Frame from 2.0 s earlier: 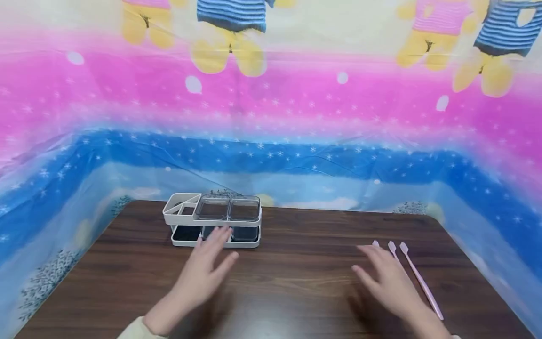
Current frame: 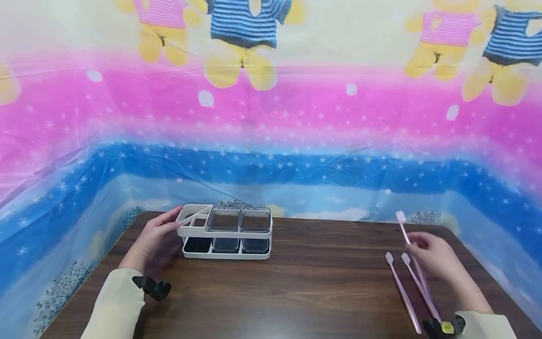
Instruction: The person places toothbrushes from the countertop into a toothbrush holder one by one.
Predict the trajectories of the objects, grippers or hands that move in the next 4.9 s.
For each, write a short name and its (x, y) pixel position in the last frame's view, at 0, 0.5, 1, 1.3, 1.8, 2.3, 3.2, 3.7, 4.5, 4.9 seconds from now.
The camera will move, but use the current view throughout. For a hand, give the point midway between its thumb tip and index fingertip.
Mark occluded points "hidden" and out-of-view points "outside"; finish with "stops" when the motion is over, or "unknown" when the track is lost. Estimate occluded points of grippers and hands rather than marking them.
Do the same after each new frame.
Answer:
pink toothbrush: (417, 258) (304, 182) (234, 183) (210, 189) (201, 207) (199, 220) stops
right hand: (394, 237) (297, 173) (231, 175) (208, 178) (197, 198) (194, 209) (195, 209) (196, 209) (319, 212) (385, 229)

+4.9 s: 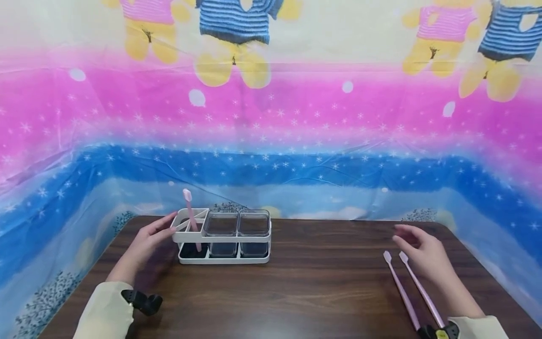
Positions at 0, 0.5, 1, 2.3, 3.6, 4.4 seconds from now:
pink toothbrush: (423, 290) (423, 290) (426, 293) (428, 290) (371, 232) (303, 200)
right hand: (382, 229) (405, 257) (401, 269) (405, 265) (356, 212) (295, 182)

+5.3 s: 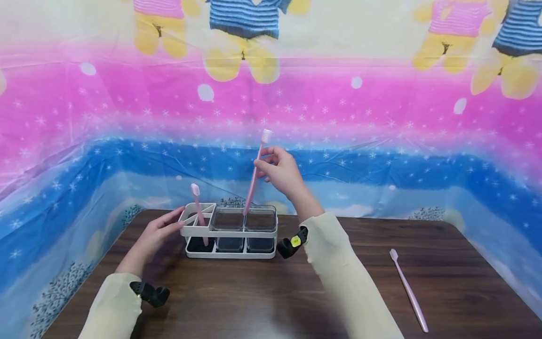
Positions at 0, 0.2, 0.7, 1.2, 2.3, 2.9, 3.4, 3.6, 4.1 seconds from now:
pink toothbrush: (255, 173) (246, 174) (227, 179) (213, 186) (209, 209) (209, 214) (209, 215) (208, 215) (204, 215)
right hand: (252, 159) (245, 160) (228, 164) (213, 171) (206, 195) (205, 202) (204, 203) (203, 203) (198, 203)

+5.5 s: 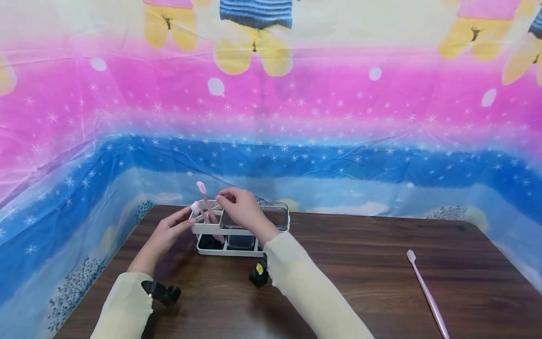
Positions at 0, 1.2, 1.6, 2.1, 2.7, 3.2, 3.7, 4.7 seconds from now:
pink toothbrush: (428, 294) (428, 294) (428, 294) (430, 293) (429, 293) (431, 292) (427, 295) (419, 276)
right hand: (215, 195) (420, 235) (422, 258) (407, 268) (407, 271) (411, 271) (405, 271) (397, 256)

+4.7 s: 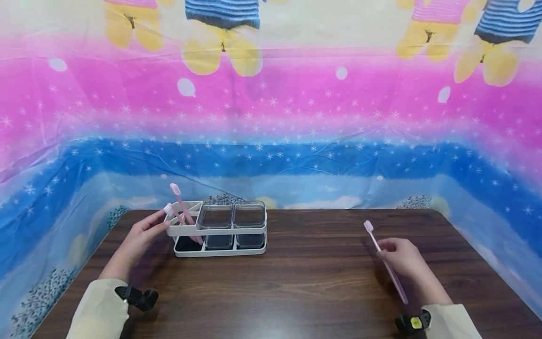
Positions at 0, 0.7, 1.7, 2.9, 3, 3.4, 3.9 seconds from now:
pink toothbrush: (387, 263) (328, 204) (224, 157) (192, 204) (192, 209) (194, 213) (195, 215)
right hand: (368, 246) (320, 187) (227, 140) (188, 192) (188, 195) (189, 200) (193, 202)

